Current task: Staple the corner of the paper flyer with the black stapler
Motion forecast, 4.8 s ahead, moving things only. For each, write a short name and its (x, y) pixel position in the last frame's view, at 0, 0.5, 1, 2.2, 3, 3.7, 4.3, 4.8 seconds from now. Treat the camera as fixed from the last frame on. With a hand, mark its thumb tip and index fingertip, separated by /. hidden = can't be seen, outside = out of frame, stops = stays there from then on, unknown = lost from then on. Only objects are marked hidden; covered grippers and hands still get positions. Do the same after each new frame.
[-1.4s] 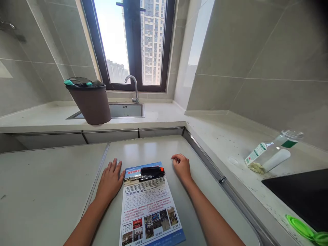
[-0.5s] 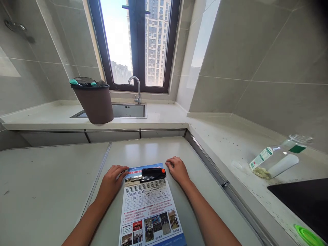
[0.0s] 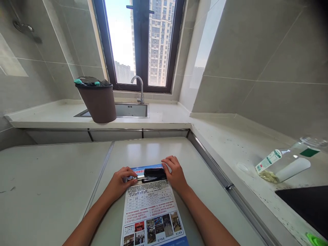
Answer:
black stapler with orange button: (154, 174) (151, 174) (152, 174) (165, 164) (167, 163) (165, 167) (164, 170) (164, 170)
blue and white paper flyer: (151, 205) (151, 205) (151, 205) (150, 200) (143, 198) stops
left hand: (137, 179)/(137, 177) (137, 178)/(137, 176) (135, 179)/(137, 178) (137, 178)/(137, 167) (130, 170)/(131, 171) stops
right hand: (165, 163)/(161, 162) (153, 178)/(149, 169) (155, 177)/(150, 169) (167, 165)/(165, 160) (170, 164)/(165, 156) (167, 160)/(165, 166) (167, 161)/(167, 168) (167, 161)/(167, 169)

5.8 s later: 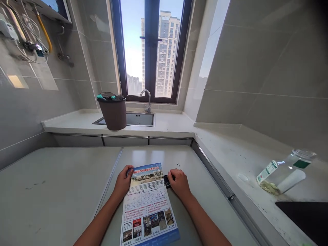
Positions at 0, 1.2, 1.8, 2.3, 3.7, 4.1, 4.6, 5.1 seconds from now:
black stapler with orange button: (168, 180) (167, 184) (167, 184) (166, 184) (170, 170) (146, 188) (174, 184) (180, 184)
blue and white paper flyer: (147, 201) (147, 205) (147, 206) (147, 206) (148, 210) (146, 210) (177, 205) (182, 204)
left hand: (134, 169)/(134, 171) (134, 170)/(135, 172) (134, 170)/(135, 172) (134, 170)/(136, 172) (137, 172)/(138, 173) (138, 172)/(138, 174) (130, 166)/(128, 175) (137, 172)/(127, 180)
right hand: (169, 172)/(170, 180) (167, 175)/(169, 185) (167, 175)/(168, 185) (167, 176)/(167, 183) (170, 173)/(171, 172) (147, 192)/(148, 188) (175, 189)/(173, 187) (178, 186)/(179, 185)

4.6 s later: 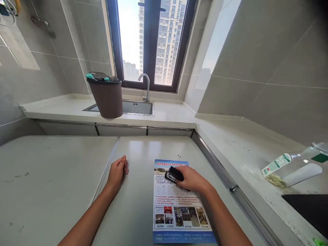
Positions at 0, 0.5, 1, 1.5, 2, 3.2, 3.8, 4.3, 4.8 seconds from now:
black stapler with orange button: (175, 176) (182, 175) (185, 179) (185, 179) (183, 179) (125, 184) stops
blue and white paper flyer: (178, 197) (183, 195) (182, 196) (182, 196) (181, 196) (125, 200) stops
left hand: (127, 157)/(126, 166) (136, 163)/(125, 172) (135, 162)/(124, 171) (134, 161)/(124, 171) (134, 161)/(123, 171) (100, 157)/(97, 171) (103, 157)/(98, 171) stops
right hand: (177, 181)/(174, 179) (180, 178)/(182, 177) (196, 152)/(194, 164) (183, 159)/(183, 158) (177, 164)/(175, 154) (128, 164)/(127, 155) (187, 160)/(185, 165) stops

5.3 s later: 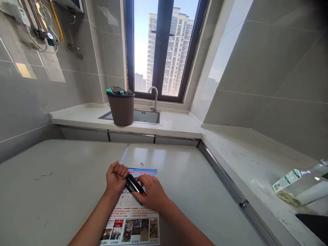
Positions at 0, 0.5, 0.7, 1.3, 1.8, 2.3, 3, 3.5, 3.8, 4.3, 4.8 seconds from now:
black stapler with orange button: (135, 186) (163, 186) (166, 186) (164, 177) (165, 179) (165, 179) (163, 180) (164, 181) (164, 182) (165, 180) (160, 180)
blue and white paper flyer: (135, 206) (165, 204) (169, 204) (168, 209) stops
left hand: (119, 161)/(114, 174) (134, 164)/(126, 176) (146, 172)/(137, 184) (153, 190)/(155, 176) (154, 186)/(156, 180) (154, 184)/(156, 180) (154, 186)/(155, 180) (154, 188)/(154, 182) (154, 189)/(154, 182) (152, 178)/(151, 177) (145, 168)/(151, 168)
right hand: (136, 192)/(139, 185) (166, 192)/(165, 188) (169, 194)/(166, 186) (171, 179)/(167, 172) (176, 173)/(173, 177) (178, 172)/(175, 179) (174, 174)/(168, 174) (175, 177)/(171, 178) (174, 177)/(172, 177) (169, 185)/(167, 178) (166, 187)/(163, 191)

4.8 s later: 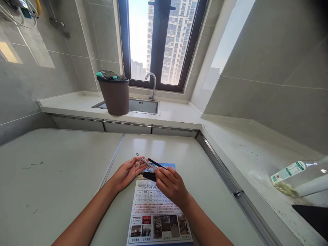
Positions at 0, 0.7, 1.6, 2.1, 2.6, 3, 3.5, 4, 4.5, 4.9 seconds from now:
black stapler with orange button: (154, 170) (162, 168) stops
small loose staple pieces: (137, 154) (137, 154) (137, 154) (160, 154) (182, 154) stops
left hand: (138, 158)/(144, 158) (144, 164)/(143, 172) (140, 164)/(143, 165) (139, 162)/(140, 155) (138, 160)/(137, 161) (141, 161)/(141, 160) (145, 163)/(146, 162) stops
right hand: (158, 177)/(156, 181) (163, 171)/(166, 167) (174, 165)/(169, 163) (185, 163)/(180, 163) (186, 162)/(179, 159) (185, 161)/(180, 163) (180, 162)/(176, 165) (162, 171)/(162, 162) stops

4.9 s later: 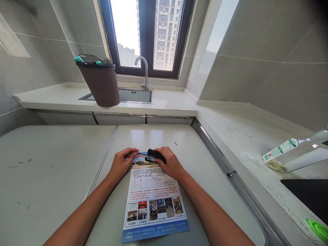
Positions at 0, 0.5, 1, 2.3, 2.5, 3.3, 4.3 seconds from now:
black stapler with orange button: (156, 156) (155, 158) (155, 159) (152, 163) (168, 147) (173, 152) (172, 162)
blue and white paper flyer: (153, 187) (155, 188) (155, 188) (155, 188) (156, 188) (145, 183) (145, 185)
left hand: (138, 153)/(139, 151) (140, 157)/(143, 156) (143, 160)/(144, 158) (144, 164)/(145, 157) (141, 158)/(142, 151) (131, 152)/(131, 153) (134, 153)/(133, 154)
right hand: (157, 159)/(154, 151) (157, 160)/(153, 154) (157, 160)/(153, 154) (154, 162)/(150, 156) (169, 149)/(167, 141) (174, 149)/(171, 149) (167, 153)/(172, 163)

